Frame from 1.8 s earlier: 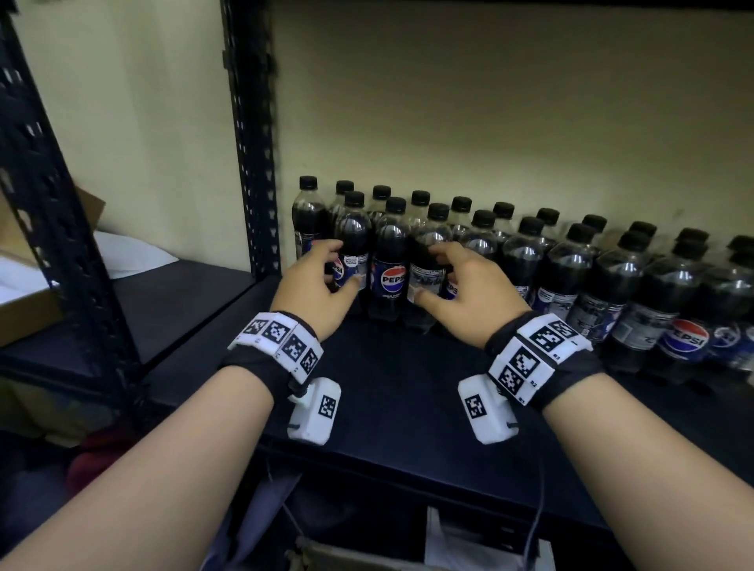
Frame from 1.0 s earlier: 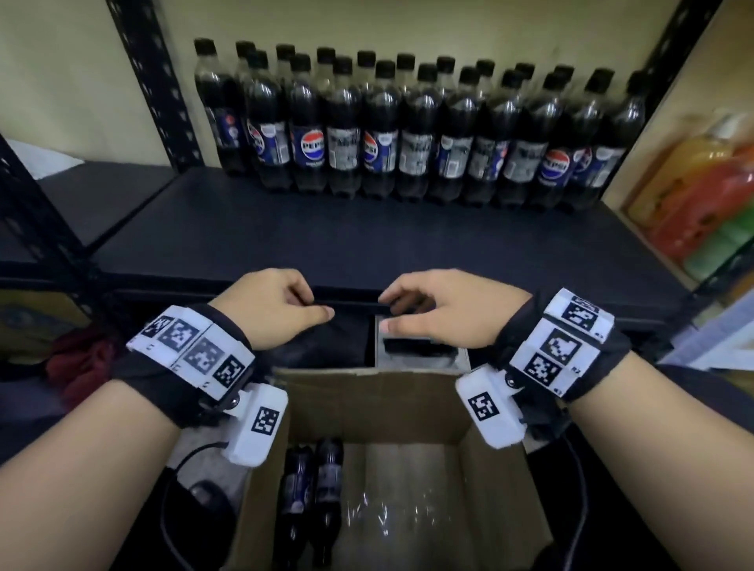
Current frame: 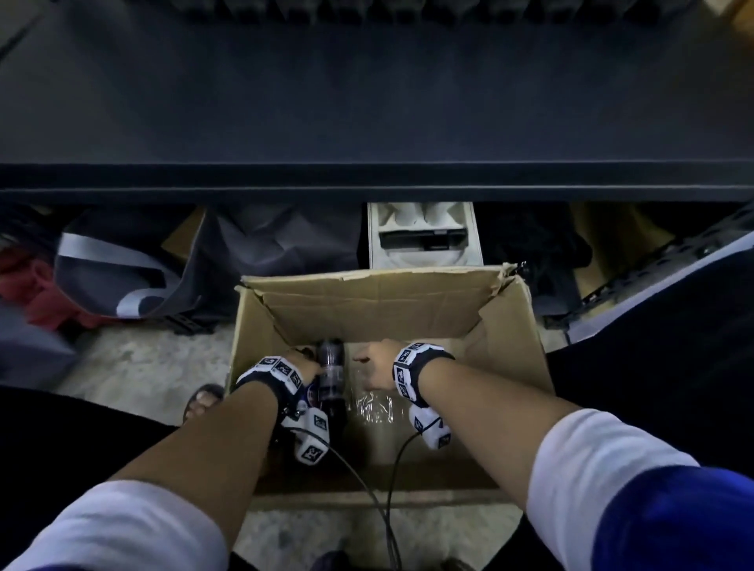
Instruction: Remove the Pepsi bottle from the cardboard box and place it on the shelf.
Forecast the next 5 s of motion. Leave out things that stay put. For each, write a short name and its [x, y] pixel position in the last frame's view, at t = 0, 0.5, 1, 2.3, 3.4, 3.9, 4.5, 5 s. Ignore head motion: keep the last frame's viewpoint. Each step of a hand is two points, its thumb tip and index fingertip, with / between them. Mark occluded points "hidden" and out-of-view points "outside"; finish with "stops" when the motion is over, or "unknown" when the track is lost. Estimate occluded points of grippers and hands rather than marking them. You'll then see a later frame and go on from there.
Pepsi bottle: [305, 374] [313, 378] [321, 381] [358, 378] [365, 380] [368, 381] [358, 373] [320, 318]
Pepsi bottle: [332, 379] [342, 382] [351, 385] [404, 380] [408, 381] [421, 386] [422, 358] [418, 289]

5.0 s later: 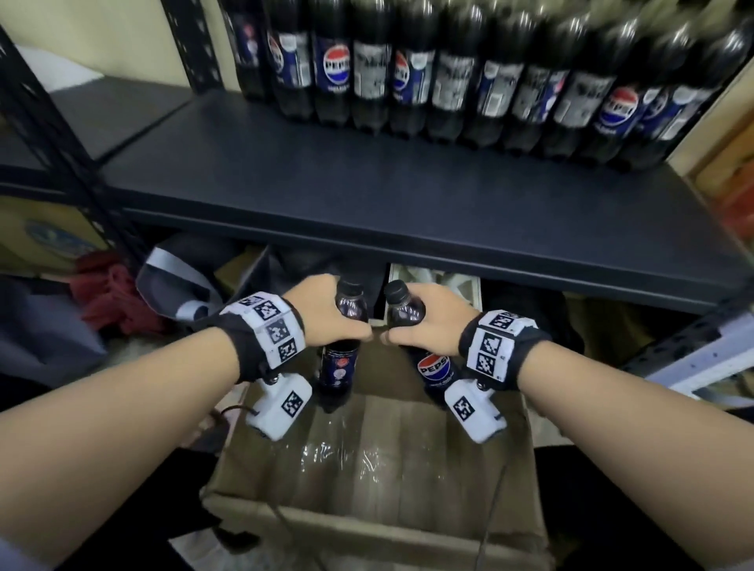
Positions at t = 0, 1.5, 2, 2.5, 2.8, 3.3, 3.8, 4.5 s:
Pepsi bottle: [342, 345] [238, 76] [229, 36] [241, 29] [250, 26] [259, 18] stops
Pepsi bottle: [423, 343] [388, 104] [394, 87] [401, 76] [417, 70] [550, 87] [705, 105] [687, 92]
left hand: [373, 334]/[362, 315] [274, 82]/[214, 10] [256, 42]/outside [260, 34]/outside [266, 40]/[222, 8] [371, 137]/[347, 115] [405, 202]/[388, 160] [403, 202]/[388, 159]
right hand: [382, 338]/[386, 317] [363, 104]/[402, 18] [373, 92]/[414, 7] [380, 80]/[420, 2] [398, 72]/[438, 35] [525, 90]/[575, 45] [678, 105]/[753, 72] [657, 90]/[732, 68]

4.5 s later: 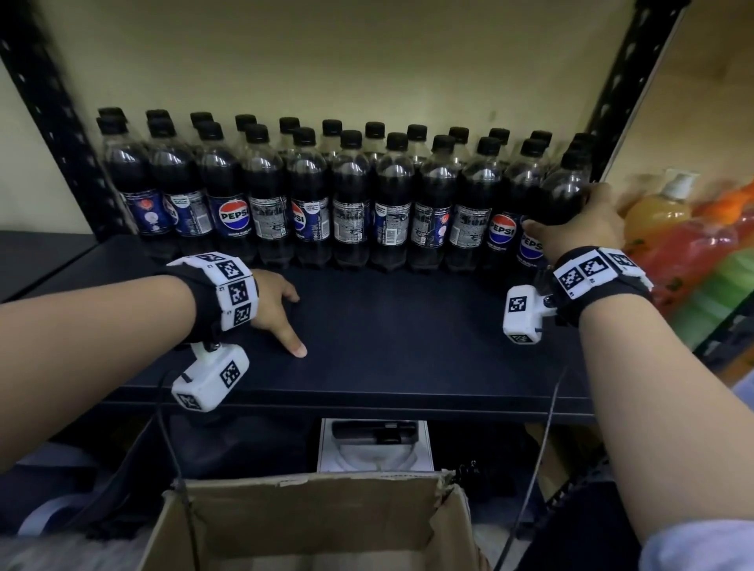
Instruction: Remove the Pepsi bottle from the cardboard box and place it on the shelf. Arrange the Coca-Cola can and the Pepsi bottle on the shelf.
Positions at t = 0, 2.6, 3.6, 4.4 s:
open cardboard box: [318, 530] outside outside outside
left hand: [304, 346]/[294, 294] outside outside unknown
right hand: [526, 219]/[580, 198] [419, 542]/[433, 522] outside outside

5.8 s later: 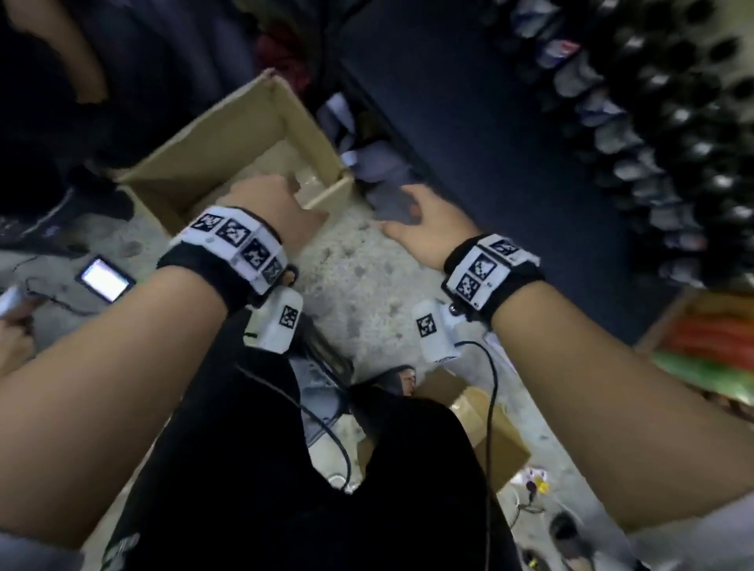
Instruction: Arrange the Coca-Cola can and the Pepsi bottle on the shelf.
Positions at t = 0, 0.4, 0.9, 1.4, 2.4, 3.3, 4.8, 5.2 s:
left hand: [330, 211]/[296, 197] [742, 270]/[679, 180] unknown
right hand: [383, 221]/[401, 187] [734, 371]/outside unknown

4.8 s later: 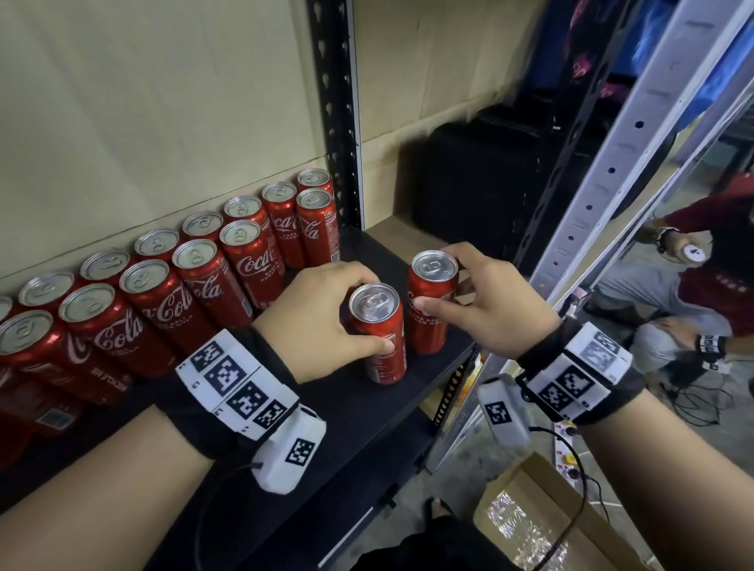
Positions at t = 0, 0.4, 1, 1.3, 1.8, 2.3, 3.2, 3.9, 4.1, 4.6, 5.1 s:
red Coca-Cola can: [430, 301] [432, 309] [439, 312] stops
red Coca-Cola can: [379, 333] [386, 340] [396, 340] stops
red Coca-Cola can: [318, 227] [318, 227] [318, 227] [318, 227] [318, 227] [318, 227] [322, 238] [332, 232] [348, 231] [366, 251] [377, 259]
red Coca-Cola can: [253, 264] [253, 264] [253, 264] [253, 264] [253, 264] [253, 264] [259, 272] [264, 272] [286, 269] [333, 273] [345, 277]
left hand: [393, 348]/[384, 293] [402, 355]/[391, 298] [411, 349]/[399, 295] [416, 346]/[405, 292] [405, 359]/[385, 278] [290, 210]/[264, 175] [246, 263]/[259, 217] [271, 270]/[271, 234] [292, 257]/[283, 223] [346, 257]/[324, 229] [363, 267]/[339, 241]
right hand: [418, 300]/[432, 257] [419, 309]/[433, 265] [423, 312]/[435, 269] [436, 290]/[434, 265] [426, 243]/[427, 215] [277, 145]/[282, 135] [327, 222]/[300, 199] [330, 226]/[310, 190] [340, 223]/[331, 187] [359, 245]/[358, 213] [370, 253]/[363, 226]

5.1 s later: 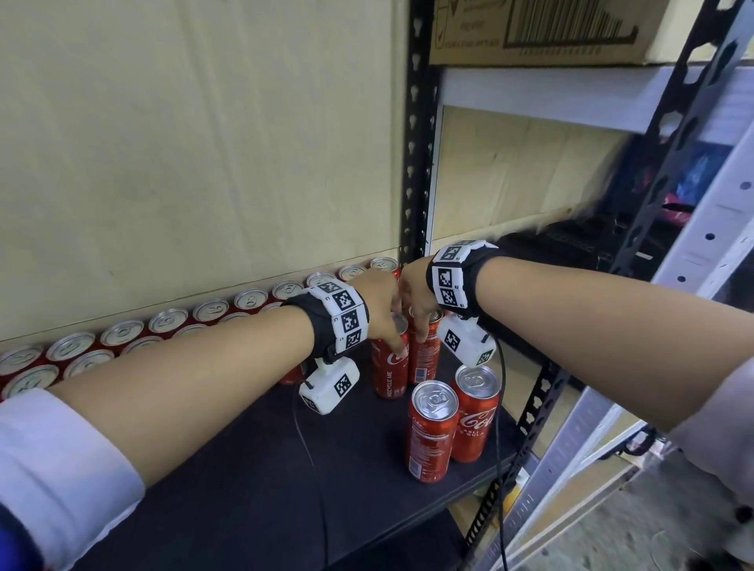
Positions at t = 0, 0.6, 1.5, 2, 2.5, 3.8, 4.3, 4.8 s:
red Coca-Cola can: [424, 347] [425, 348] [410, 343] [400, 340] stops
red Coca-Cola can: [390, 359] [391, 360] [371, 355] [357, 351] stops
red Coca-Cola can: [282, 348] [282, 348] [282, 348] [272, 342] [273, 342] [297, 378] [333, 439] [357, 467]
red Coca-Cola can: [242, 354] [242, 354] [242, 354] [237, 354] [243, 356] [250, 386] [277, 448] [305, 490]
left hand: [408, 353]/[392, 325] [410, 355]/[395, 321] [208, 298]/[194, 268] [234, 349]/[221, 320] [253, 347]/[235, 313] [264, 403]/[256, 360] [289, 468]/[292, 400] [320, 517]/[322, 442]
right hand: [418, 342]/[416, 315] [412, 349]/[417, 317] [271, 317]/[283, 282] [258, 347]/[292, 299] [261, 341]/[291, 293] [281, 386]/[288, 333] [319, 453]/[312, 392] [348, 488]/[331, 424]

